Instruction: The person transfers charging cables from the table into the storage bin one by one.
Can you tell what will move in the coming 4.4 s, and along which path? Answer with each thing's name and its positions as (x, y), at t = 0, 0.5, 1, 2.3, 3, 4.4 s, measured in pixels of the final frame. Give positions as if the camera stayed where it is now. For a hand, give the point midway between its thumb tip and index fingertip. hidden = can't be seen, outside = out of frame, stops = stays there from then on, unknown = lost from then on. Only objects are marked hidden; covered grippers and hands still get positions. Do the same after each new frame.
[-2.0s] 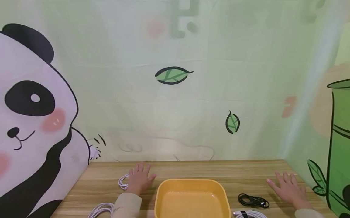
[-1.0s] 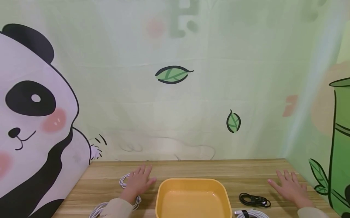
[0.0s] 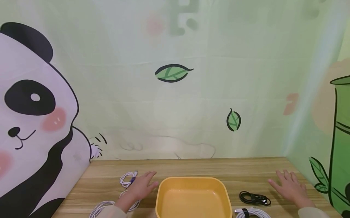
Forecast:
left hand: (157, 172) (158, 177) (159, 180) (160, 185) stops
right hand: (263, 170) (261, 170) (258, 171) (249, 173) (247, 176) (247, 185)

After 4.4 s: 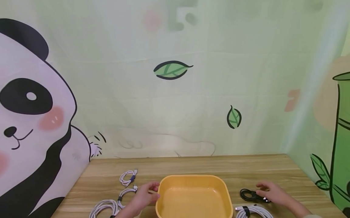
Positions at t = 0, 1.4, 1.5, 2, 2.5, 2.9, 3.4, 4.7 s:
right hand: (248, 182) (250, 187) (250, 187) (250, 187) (251, 186) (253, 186) stops

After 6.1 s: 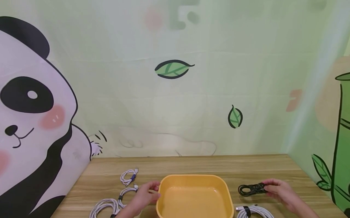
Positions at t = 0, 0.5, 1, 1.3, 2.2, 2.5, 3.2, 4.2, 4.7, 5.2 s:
coiled black charging cable: (253, 190) (250, 189) (246, 188) (243, 186) (233, 186) (228, 188) (217, 194) (207, 200) (201, 202) (193, 205)
right hand: (253, 180) (250, 178) (247, 177) (245, 176) (236, 175) (232, 177) (221, 182) (210, 186) (205, 188) (198, 191)

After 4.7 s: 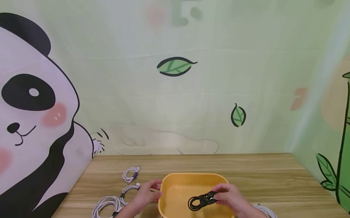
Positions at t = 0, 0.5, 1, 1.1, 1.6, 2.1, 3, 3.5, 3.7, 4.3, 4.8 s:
coiled black charging cable: (203, 201) (195, 204) (190, 206) (189, 206) (185, 208) (180, 208) (179, 210) (178, 211) stops
right hand: (207, 187) (200, 190) (195, 192) (194, 193) (191, 194) (186, 195) (183, 197) (184, 198) (184, 200) (184, 200) (184, 197)

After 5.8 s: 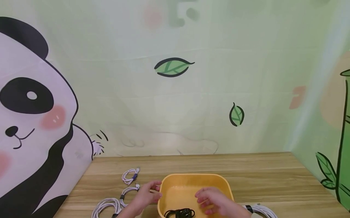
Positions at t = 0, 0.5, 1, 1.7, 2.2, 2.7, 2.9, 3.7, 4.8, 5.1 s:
right hand: (192, 190) (196, 186) (200, 182) (210, 179) (216, 180) (220, 179) (222, 180) (229, 182) (240, 183) (243, 184)

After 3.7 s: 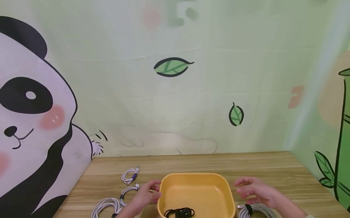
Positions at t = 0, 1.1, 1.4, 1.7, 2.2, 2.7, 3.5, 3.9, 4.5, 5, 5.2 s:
right hand: (229, 181) (239, 182) (243, 184) (246, 185) (247, 186) (249, 190) (250, 194) (249, 195) (249, 197) stops

